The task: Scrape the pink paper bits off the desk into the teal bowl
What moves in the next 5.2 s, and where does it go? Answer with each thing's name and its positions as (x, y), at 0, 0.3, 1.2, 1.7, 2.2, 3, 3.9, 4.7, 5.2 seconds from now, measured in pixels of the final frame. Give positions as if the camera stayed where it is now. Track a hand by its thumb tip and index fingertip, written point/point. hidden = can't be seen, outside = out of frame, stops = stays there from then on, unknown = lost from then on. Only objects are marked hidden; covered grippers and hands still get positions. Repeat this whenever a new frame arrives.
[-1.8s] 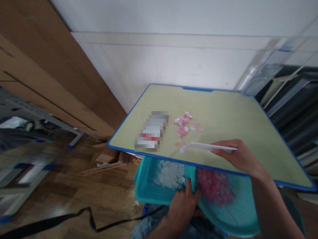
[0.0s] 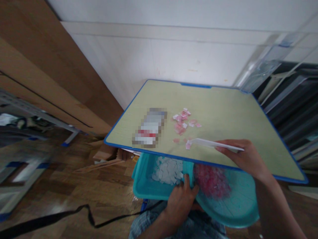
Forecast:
white plastic scraper card: (218, 145) (223, 147) (224, 151) (210, 150) (215, 155) (232, 162) (205, 159) (204, 159) (189, 140)
right hand: (217, 147)/(212, 146) (222, 148)/(217, 147) (222, 153)/(215, 151) (209, 151)/(202, 150) (214, 157)/(205, 155) (231, 163)/(221, 160) (213, 160)/(198, 157) (206, 161)/(195, 158) (195, 141)/(187, 140)

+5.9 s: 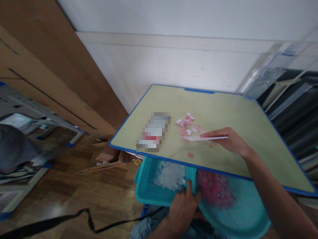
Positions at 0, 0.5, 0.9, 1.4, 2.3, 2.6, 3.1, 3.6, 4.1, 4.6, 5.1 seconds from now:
white plastic scraper card: (206, 138) (218, 144) (223, 141) (210, 140) (189, 154) (191, 150) (191, 157) (199, 150) (184, 148) (209, 146) (248, 137)
pink paper bits: (185, 135) (195, 151) stops
right hand: (210, 139)/(203, 138) (224, 145)/(216, 144) (227, 141)/(219, 140) (216, 140)/(207, 140) (197, 149)/(188, 153) (196, 150)/(189, 151) (195, 155)/(187, 157) (205, 148)/(198, 148) (186, 149)/(189, 153) (212, 147)/(213, 147) (248, 142)/(250, 144)

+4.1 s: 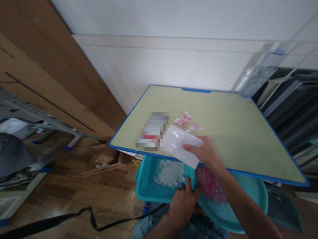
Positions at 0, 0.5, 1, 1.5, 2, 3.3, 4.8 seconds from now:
white plastic scraper card: (182, 146) (206, 143) (243, 133) (211, 138) (202, 150) (219, 135) (250, 175)
pink paper bits: (192, 148) (192, 148) (192, 148) (192, 148) (192, 148) (192, 148) (223, 175)
right hand: (183, 146)/(187, 150) (208, 144)/(210, 145) (243, 138)/(244, 140) (216, 140)/(210, 139) (209, 148)/(205, 149) (225, 137)/(220, 136) (253, 178)/(244, 174)

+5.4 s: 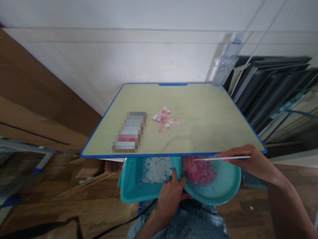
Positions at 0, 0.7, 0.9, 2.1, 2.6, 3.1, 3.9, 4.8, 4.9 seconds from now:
white plastic scraper card: (222, 158) (189, 120) (193, 120) (199, 122) (197, 118) (211, 127) (198, 137) (198, 125) (199, 125)
white paper bits: (169, 124) (169, 124) (169, 124) (169, 124) (169, 124) (169, 124) (173, 145) (175, 146) (175, 146)
right hand: (224, 160)/(218, 158) (193, 122)/(188, 121) (194, 122)/(190, 122) (201, 124)/(200, 128) (200, 120)/(199, 123) (211, 131)/(217, 135) (201, 137)/(203, 141) (199, 127)/(199, 128) (199, 127)/(199, 128)

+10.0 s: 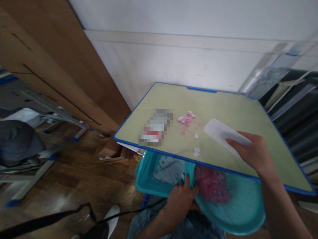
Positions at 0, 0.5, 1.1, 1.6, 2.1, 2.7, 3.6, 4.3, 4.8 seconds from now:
white plastic scraper card: (227, 137) (225, 137) (224, 137) (225, 138) (223, 136) (219, 141) (211, 150) (206, 150) (195, 149)
white paper bits: (196, 151) (196, 151) (196, 151) (196, 151) (196, 151) (196, 151) (191, 155) (189, 155) (183, 156)
right hand: (229, 140)/(225, 138) (227, 139)/(224, 136) (226, 141)/(224, 138) (227, 141)/(224, 138) (226, 139)/(223, 138) (224, 144)/(219, 145) (216, 155)/(214, 157) (211, 154)/(206, 154) (198, 153)/(195, 154)

